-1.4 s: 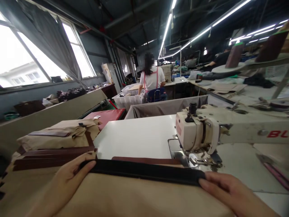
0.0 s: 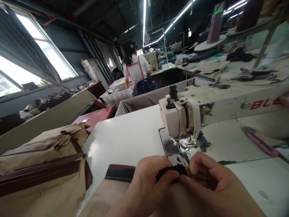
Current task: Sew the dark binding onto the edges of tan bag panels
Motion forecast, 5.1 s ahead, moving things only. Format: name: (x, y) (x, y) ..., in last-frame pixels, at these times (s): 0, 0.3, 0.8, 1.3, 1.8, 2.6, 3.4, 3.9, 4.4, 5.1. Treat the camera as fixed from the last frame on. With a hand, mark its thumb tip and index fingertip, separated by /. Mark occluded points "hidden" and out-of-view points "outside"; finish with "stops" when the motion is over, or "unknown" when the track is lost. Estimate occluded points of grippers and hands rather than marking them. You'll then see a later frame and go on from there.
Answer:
tan bag panel with black binding: (126, 204) (127, 204) (155, 203) (144, 186) (148, 183) (151, 188) (146, 189) (147, 189) (145, 168) (142, 153)
left hand: (175, 171)/(167, 180) (177, 173)/(171, 181) (179, 167)/(175, 172) (176, 152)/(176, 153) (176, 146)/(176, 146) (160, 169)/(158, 149) (219, 216)/(216, 205) (216, 213)/outside (175, 158)/(176, 144) (166, 136)/(166, 133)
right hand: (182, 177)/(190, 179) (184, 178)/(183, 181) (209, 183)/(198, 170) (195, 161)/(186, 165) (193, 157)/(183, 158) (203, 167)/(191, 166) (205, 196)/(202, 182) outside/(220, 215) unknown

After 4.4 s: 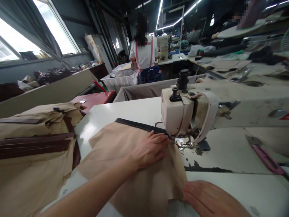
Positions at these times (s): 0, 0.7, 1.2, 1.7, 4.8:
tan bag panel with black binding: (133, 160) (133, 144) (126, 145) (137, 187) (144, 177)
left hand: (167, 155)/(171, 142) (161, 131)/(163, 128) (153, 126)/(154, 120) outside/(182, 204) outside

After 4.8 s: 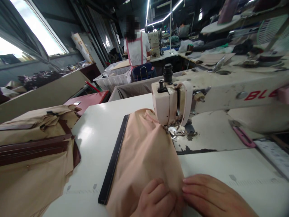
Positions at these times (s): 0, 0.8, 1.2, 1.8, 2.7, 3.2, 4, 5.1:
tan bag panel with black binding: (142, 163) (141, 134) (139, 125) (132, 141) (133, 158) (128, 156) (131, 151) (128, 156)
left hand: (176, 191)/(180, 205) (153, 158)/(163, 147) (156, 148)/(166, 141) (142, 144)/(140, 133) (182, 153)/(186, 150) (170, 142)/(168, 145) (159, 129)/(161, 126) (171, 164)/(174, 160)
right hand: (193, 201)/(179, 199) (184, 158)/(171, 156) (179, 153)/(169, 140) (186, 170)/(173, 149) (184, 160)/(185, 151) (175, 178)/(171, 157) (176, 159)/(174, 157) (182, 174)/(175, 177)

